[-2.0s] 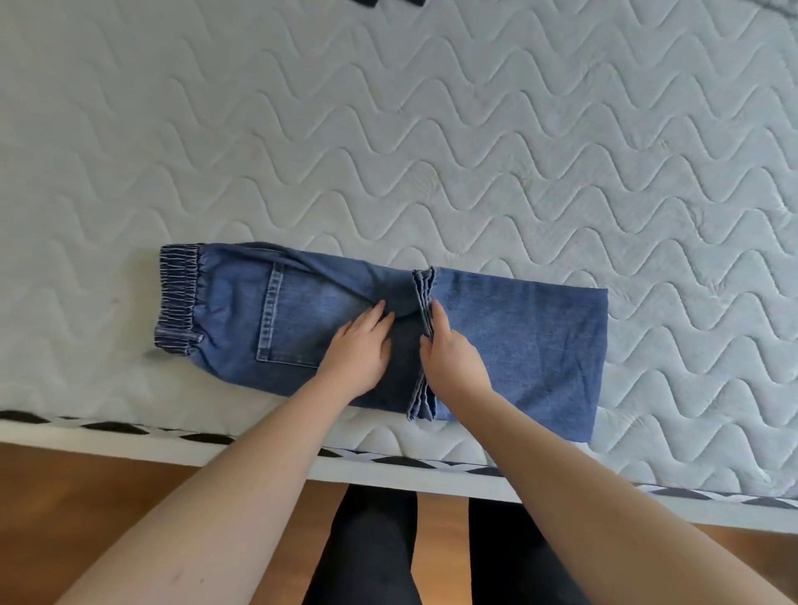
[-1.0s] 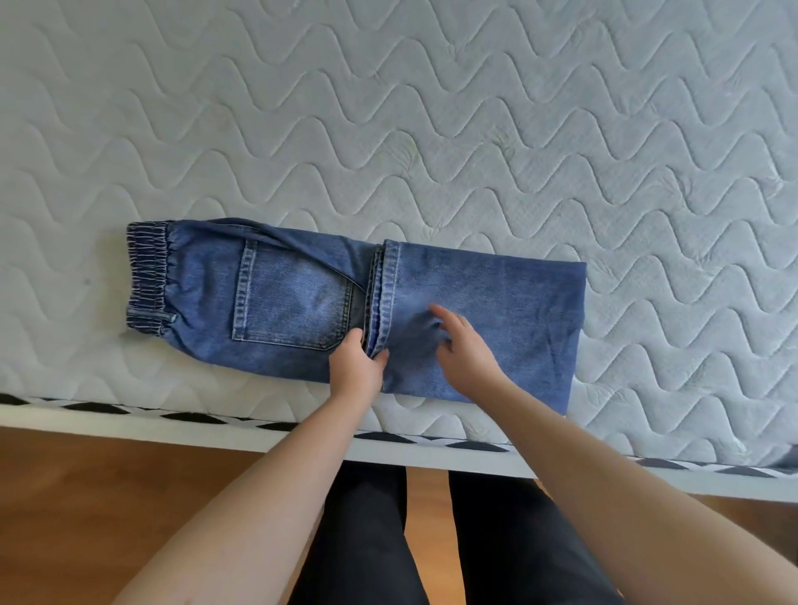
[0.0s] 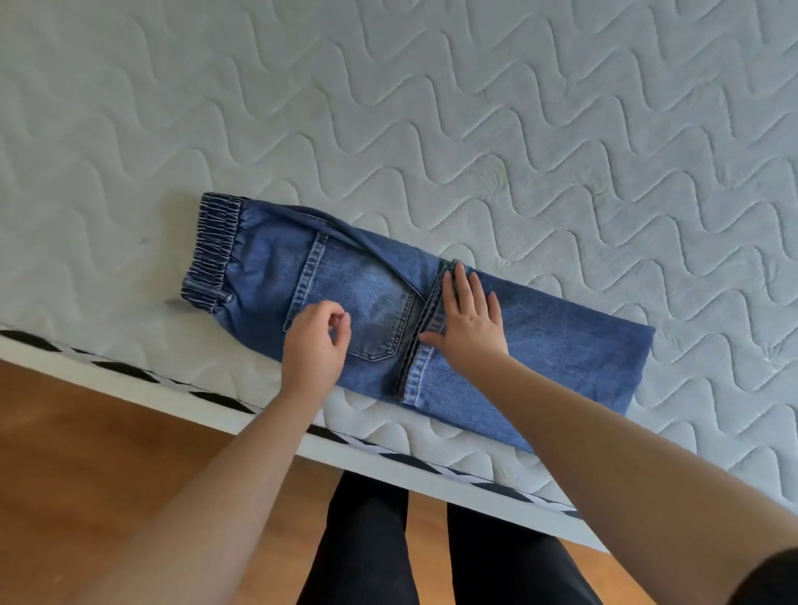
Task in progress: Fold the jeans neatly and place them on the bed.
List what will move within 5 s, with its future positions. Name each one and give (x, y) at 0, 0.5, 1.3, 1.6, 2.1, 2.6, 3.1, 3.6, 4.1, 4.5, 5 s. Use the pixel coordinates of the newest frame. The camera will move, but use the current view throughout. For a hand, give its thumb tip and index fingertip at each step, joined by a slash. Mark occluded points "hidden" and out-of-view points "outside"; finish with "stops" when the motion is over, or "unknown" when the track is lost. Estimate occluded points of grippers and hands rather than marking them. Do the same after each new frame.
blue denim jeans: (411, 327) (413, 326) (455, 351) (551, 389) (544, 374) (525, 376) (520, 371) (522, 365) (529, 366) (522, 367) (519, 366)
left hand: (345, 317)/(342, 319) (226, 248)/(210, 247) (407, 368)/(417, 263) (559, 415)/(610, 325) (611, 393)/(609, 358) (553, 347)/(552, 312) (551, 329)/(515, 302) (515, 370)/(531, 329) (515, 372)/(524, 330) (496, 397)/(488, 354) (472, 304)/(462, 264)
right hand: (418, 330)/(450, 272) (415, 328)/(450, 270) (423, 332)/(452, 273) (535, 332)/(526, 298) (652, 368)/(616, 363) (602, 383)/(601, 379) (610, 368)/(660, 354) (567, 348)/(593, 318) (564, 374)/(596, 342) (548, 404)/(577, 374) (559, 358)/(584, 323)

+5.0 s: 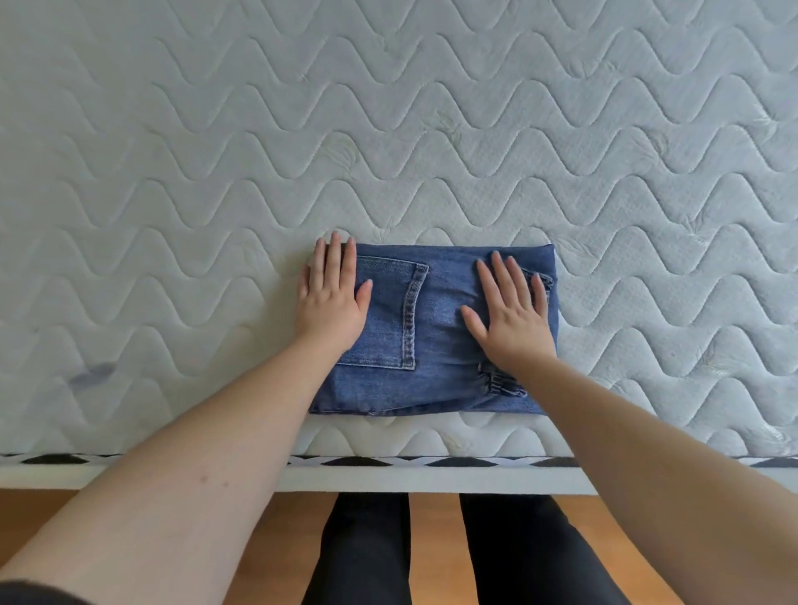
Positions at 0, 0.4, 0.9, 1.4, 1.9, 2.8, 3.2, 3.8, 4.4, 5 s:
blue denim jeans: (431, 328) (430, 331) (431, 330) (532, 385) outside hidden hidden hidden hidden hidden
left hand: (363, 283)/(342, 247) (339, 307)/(323, 307) (351, 322)/(325, 295) (412, 380)/(360, 312) unknown
right hand: (466, 306)/(483, 263) (515, 311)/(551, 309) (483, 328)/(550, 277) (642, 362)/(721, 287) outside unknown

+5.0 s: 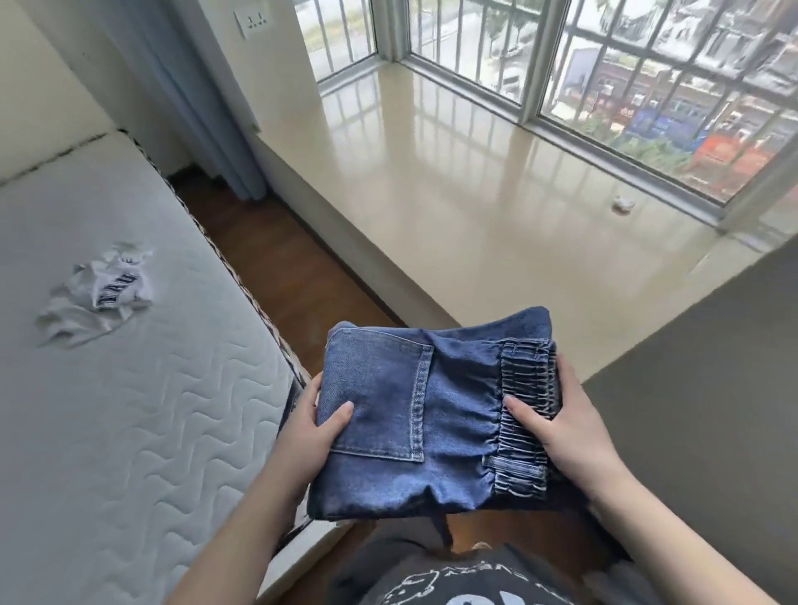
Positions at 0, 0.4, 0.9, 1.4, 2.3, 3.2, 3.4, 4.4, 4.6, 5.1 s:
blue denim jeans: (443, 418) (348, 311) (270, 246) (194, 216) (140, 324) (155, 355) (169, 365) (159, 353) stops
left hand: (354, 404)/(341, 370) (277, 319)/(259, 301) (211, 273)/(189, 262) (147, 255)/(116, 245) (85, 353)/(75, 358) (130, 377)/(111, 394) (180, 371)/(194, 380) (136, 383)/(112, 398) (153, 384)/(131, 400) (153, 381)/(134, 399)
right hand: (504, 400)/(536, 343) (386, 280)/(400, 234) (299, 215)/(305, 175) (226, 193)/(222, 167) (185, 305)/(192, 305) (180, 318)/(178, 310) (186, 333)/(187, 318) (127, 358)/(105, 358) (138, 367)/(113, 365) (137, 367)/(114, 365)

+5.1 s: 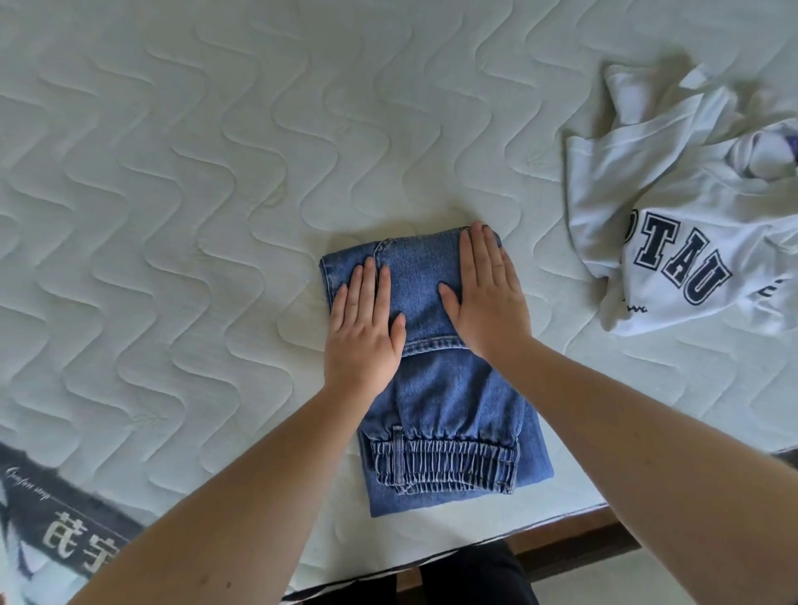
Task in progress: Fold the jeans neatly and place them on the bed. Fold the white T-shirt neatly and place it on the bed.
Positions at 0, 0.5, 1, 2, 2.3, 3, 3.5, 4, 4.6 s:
left hand: (397, 317)/(375, 274) (422, 519)/(413, 461) outside/(370, 587) unknown
right hand: (447, 283)/(474, 236) (473, 506)/(478, 453) outside/(524, 555) unknown

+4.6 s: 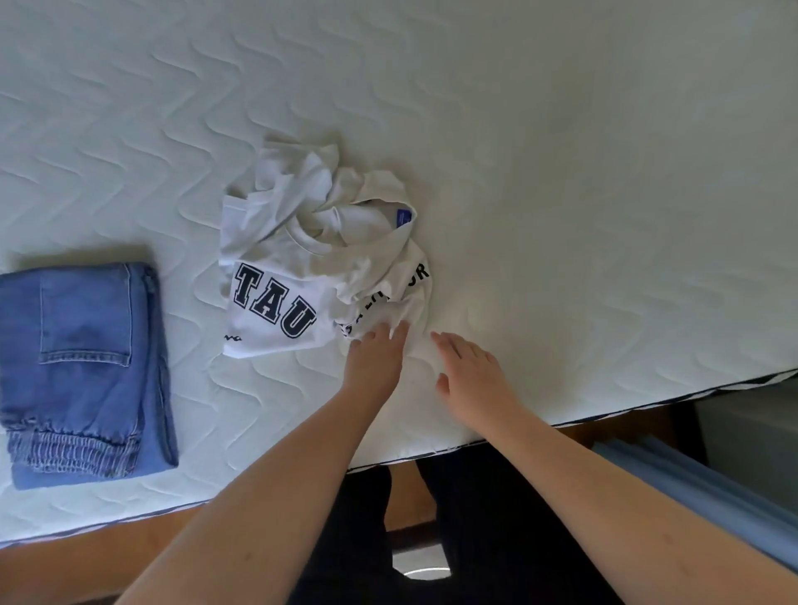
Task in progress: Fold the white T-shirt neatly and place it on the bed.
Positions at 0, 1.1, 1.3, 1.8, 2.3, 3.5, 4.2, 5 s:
white T-shirt with black lettering: (324, 253) (277, 269) (272, 309) (287, 364) (209, 254) (348, 278) (225, 300) (194, 311)
left hand: (389, 354)/(398, 317) (36, 386)/(77, 366) outside (164, 358)/(200, 316) unknown
right hand: (442, 371)/(436, 328) (366, 357)/(353, 348) (363, 362)/(335, 364) unknown

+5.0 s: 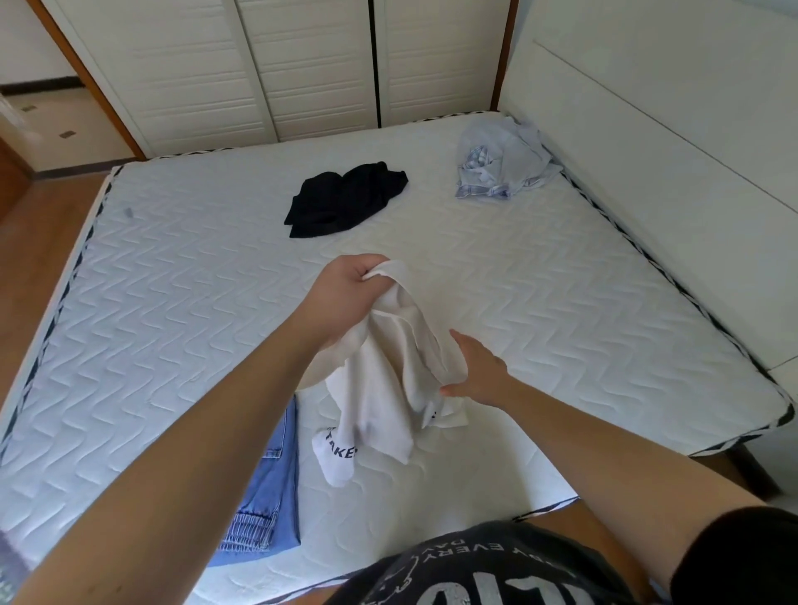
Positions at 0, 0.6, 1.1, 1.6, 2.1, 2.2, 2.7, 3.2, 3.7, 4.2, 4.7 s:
white T-shirt with black lettering: (387, 368) (390, 392) (388, 415) (380, 436) (409, 438) (415, 437) (441, 373) (494, 181) (485, 205) (493, 312) (507, 285)
left hand: (390, 279)/(400, 286) (351, 346)/(359, 321) (262, 386)/(280, 381) (257, 444)/(253, 442) (279, 453)/(285, 463) (287, 439)/(291, 442) (345, 312)/(352, 305) (310, 99)/(314, 85) (348, 227)/(337, 224) (400, 338)/(403, 342) (495, 293)/(494, 294)
right hand: (438, 388)/(453, 330) (527, 341)/(524, 341) (561, 344)/(541, 343) (567, 397)/(549, 373) (569, 434)/(581, 435) (577, 444)/(587, 447) (596, 301)/(597, 304) (642, 55)/(658, 55) (617, 191)/(624, 190) (588, 305)/(582, 306) (521, 297)/(516, 284)

